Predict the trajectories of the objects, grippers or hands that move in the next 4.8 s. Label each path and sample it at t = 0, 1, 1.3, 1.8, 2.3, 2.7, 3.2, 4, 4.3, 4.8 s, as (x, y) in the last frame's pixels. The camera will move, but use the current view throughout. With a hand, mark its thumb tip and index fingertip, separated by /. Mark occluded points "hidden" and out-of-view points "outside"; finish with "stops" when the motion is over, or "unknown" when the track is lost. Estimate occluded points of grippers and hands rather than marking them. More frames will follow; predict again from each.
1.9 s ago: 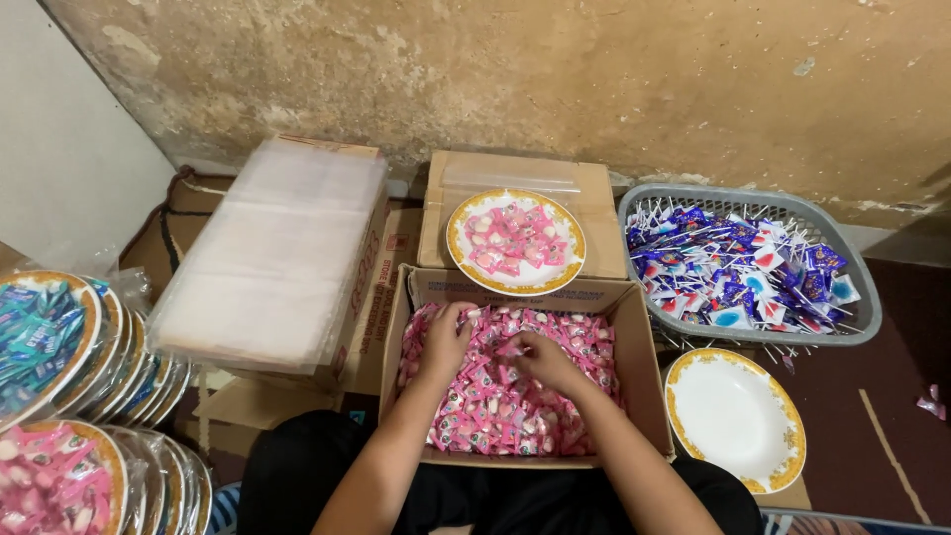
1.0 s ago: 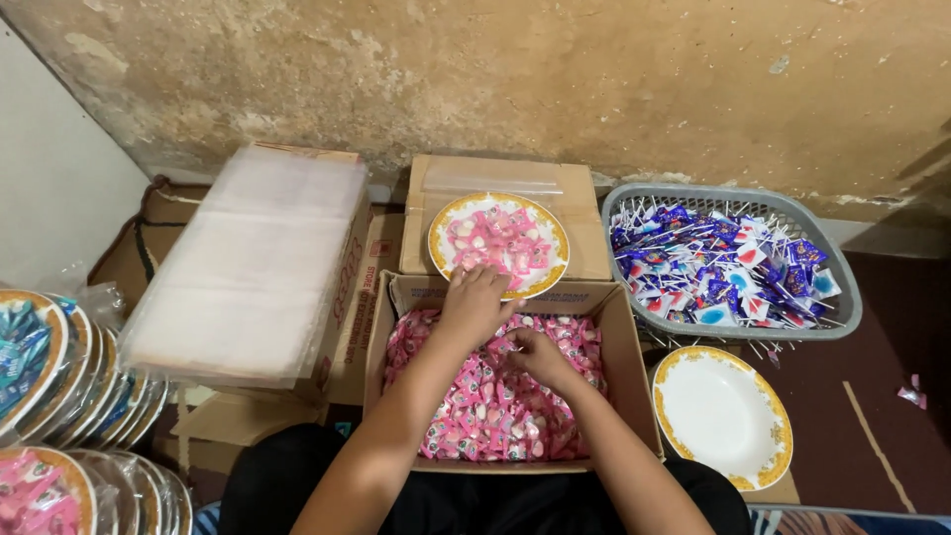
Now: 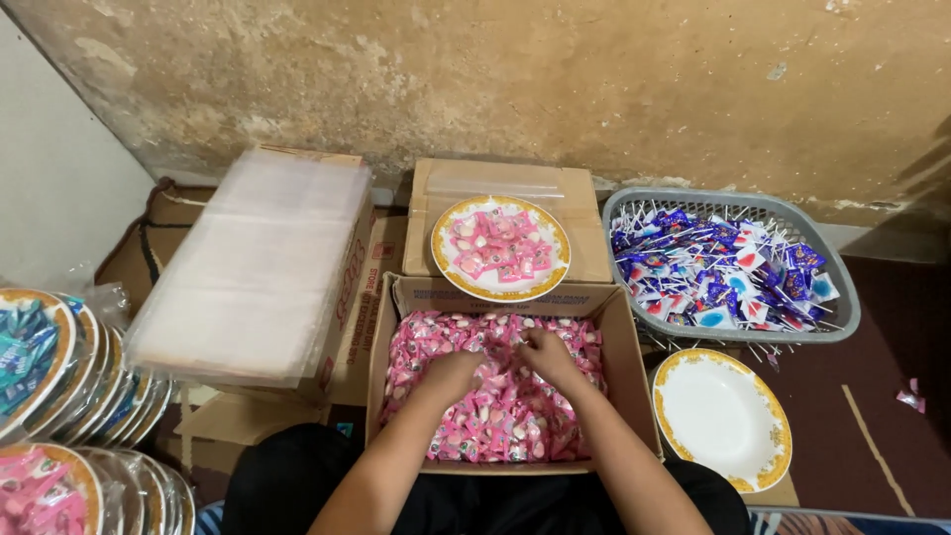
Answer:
pink wrapped candy: (520, 340) (507, 277) (494, 277) (496, 276) (496, 276) (496, 276) hidden hidden hidden hidden
pink wrapped candy: hidden (463, 325) (459, 322) (456, 313) (458, 315) (478, 319) (493, 274) hidden hidden hidden
pink wrapped candy: hidden hidden hidden hidden hidden (514, 342) (509, 348) (520, 339) (511, 338) (525, 293)
left hand: (479, 387)/(486, 369) (466, 327)/(464, 320) (460, 324)/(460, 318) (458, 335)/(458, 308) (461, 336)/(463, 310) (473, 331)/(485, 310) (491, 285)/(494, 266) (477, 392)/(487, 363) (480, 363)/(486, 358) (469, 331)/(468, 327)
right hand: (514, 351)/(513, 341) (510, 301)/(512, 269) (482, 296)/(491, 275) (525, 337)/(527, 331) (498, 404)/(495, 396) (519, 354)/(508, 339) (514, 355)/(499, 342) (517, 352)/(515, 337) (513, 349)/(508, 334) (530, 306)/(522, 290)

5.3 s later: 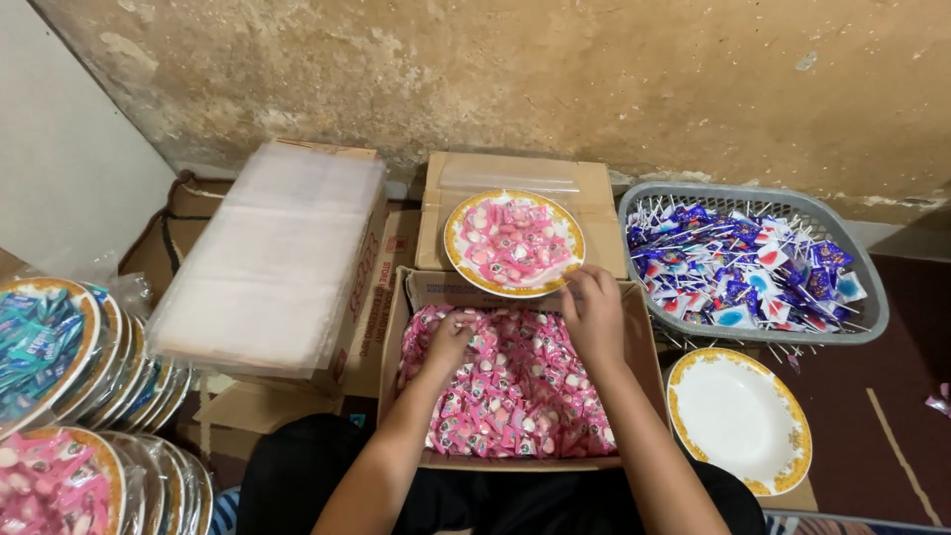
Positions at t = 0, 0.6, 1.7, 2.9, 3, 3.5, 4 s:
pink wrapped candy: (468, 328) (463, 322) (501, 272) hidden hidden hidden hidden
pink wrapped candy: hidden hidden hidden hidden hidden (514, 341) (494, 269)
left hand: (473, 327)/(473, 317) (474, 325)/(464, 311) (498, 277)/(502, 263) (475, 375)/(480, 372) (478, 370)/(486, 361) (481, 339)/(479, 338) (476, 344)/(478, 337)
right hand: (563, 290)/(565, 279) (519, 420)/(525, 395) (532, 398)/(519, 386) (533, 416)/(524, 402) (530, 401)/(517, 389) (521, 354)/(512, 342) (505, 283)/(496, 268)

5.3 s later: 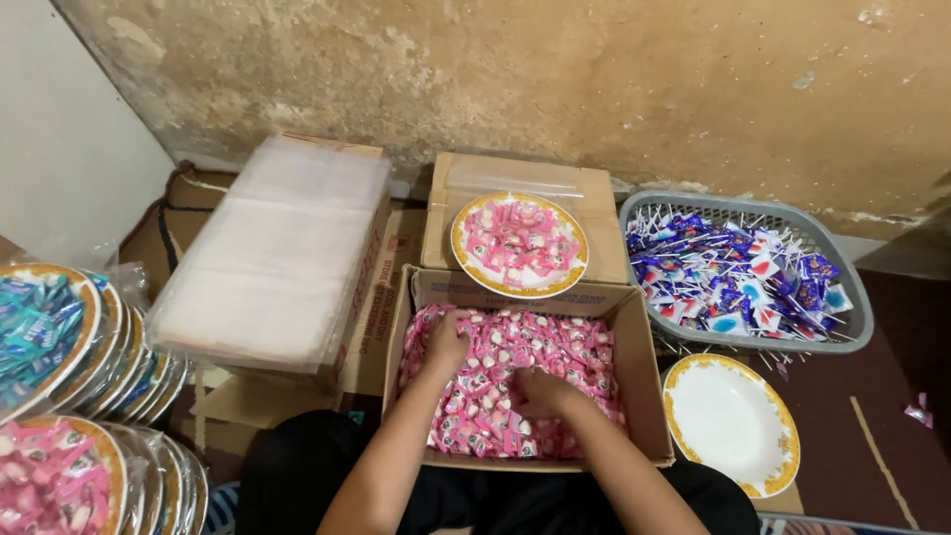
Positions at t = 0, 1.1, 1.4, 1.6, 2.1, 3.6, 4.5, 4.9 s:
pink wrapped candy: (467, 324) (517, 284) (511, 273) hidden hidden hidden hidden hidden
pink wrapped candy: hidden (544, 336) (543, 334) (548, 327) (562, 325) hidden hidden hidden
pink wrapped candy: hidden hidden hidden hidden hidden (475, 321) (452, 300) (470, 293)
left hand: (466, 338)/(468, 317) (508, 304)/(519, 300) (505, 277)/(513, 264) (518, 323)/(516, 317) (487, 392)/(497, 374) (468, 327)/(477, 314) (450, 310)/(443, 291) (476, 300)/(464, 276)
right hand: (513, 414)/(518, 389) (533, 344)/(530, 329) (534, 343)/(530, 327) (538, 328)/(537, 318) (553, 331)/(562, 316) (579, 310)/(574, 303) (531, 352)/(520, 340) (534, 350)/(524, 340)

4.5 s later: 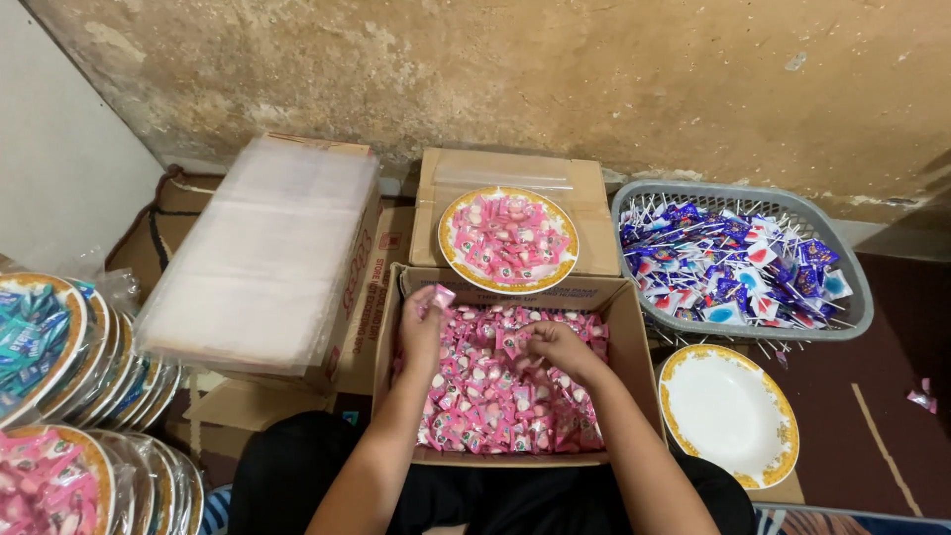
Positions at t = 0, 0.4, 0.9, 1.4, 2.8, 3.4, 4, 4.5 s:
pink wrapped candy: (441, 299) (457, 291) (494, 272) hidden hidden hidden hidden hidden
pink wrapped candy: (514, 342) (515, 342) (513, 342) (526, 326) (518, 316) (504, 263) hidden hidden
left hand: (439, 309)/(432, 290) (464, 298)/(451, 274) (501, 293)/(505, 280) (513, 334)/(526, 328) (460, 368)/(465, 358) (457, 373)/(460, 363) (465, 362)/(469, 351) (468, 323)/(462, 311)
right hand: (523, 348)/(511, 337) (526, 347)/(515, 337) (523, 345)/(514, 334) (534, 337)/(528, 327) (531, 322)/(523, 308) (494, 288)/(506, 266) (473, 284)/(482, 266) (513, 360)/(506, 343)

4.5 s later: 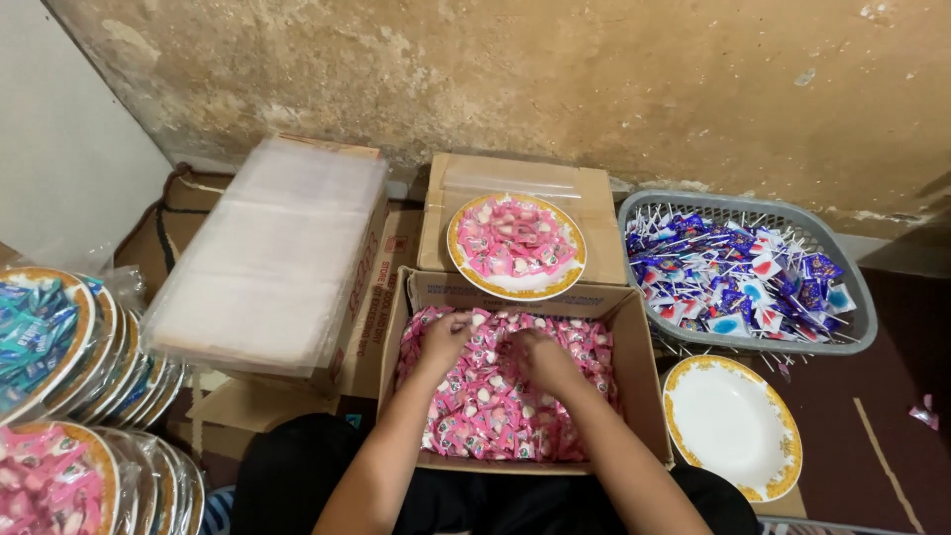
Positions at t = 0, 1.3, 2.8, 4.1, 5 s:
pink wrapped candy: (473, 321) (498, 274) hidden hidden hidden
pink wrapped candy: hidden (520, 340) (538, 275) hidden hidden
pink wrapped candy: hidden hidden (473, 328) (444, 295) hidden
left hand: (475, 326)/(469, 313) (501, 283)/(501, 265) (469, 336)/(472, 323) (451, 310)/(443, 283) (523, 318)/(524, 310)
right hand: (519, 363)/(512, 347) (516, 346)/(519, 342) (540, 290)/(549, 265) (512, 362)/(503, 348) (519, 367)/(512, 355)

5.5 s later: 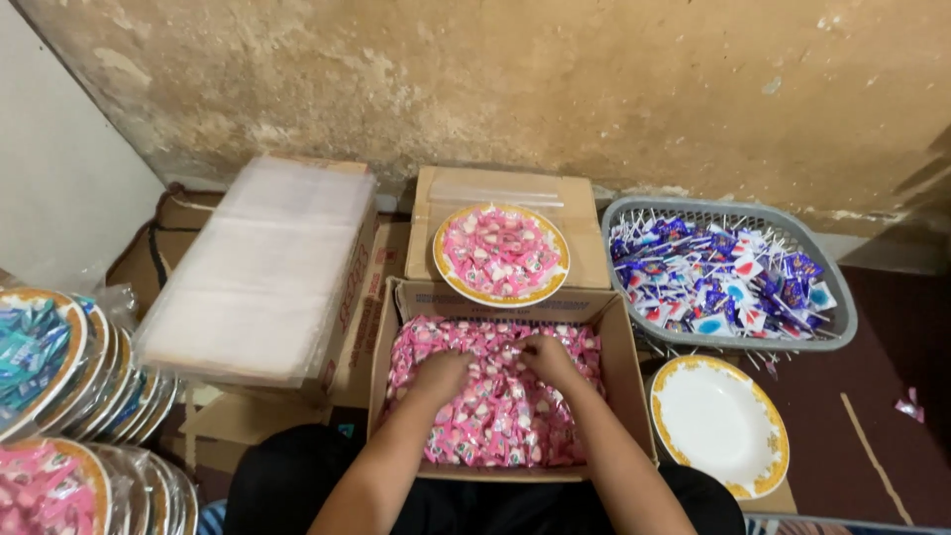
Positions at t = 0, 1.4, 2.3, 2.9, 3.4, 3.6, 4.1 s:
pink wrapped candy: (520, 349) (501, 293) hidden hidden hidden hidden hidden
pink wrapped candy: hidden (451, 325) (460, 323) (439, 302) (492, 267) hidden hidden
pink wrapped candy: hidden hidden (512, 353) (527, 336) (527, 331) (530, 332) (527, 340)
left hand: (470, 368)/(474, 373) (454, 331)/(455, 329) (463, 331)/(452, 316) (442, 311)/(433, 287) (497, 278)/(497, 257) (502, 339)/(510, 334) (465, 373)/(477, 363)
right hand: (516, 360)/(511, 351) (494, 309)/(501, 300) (516, 361)/(509, 353) (525, 343)/(520, 324) (525, 341)/(519, 321) (526, 337)/(522, 319) (521, 348)/(522, 330)

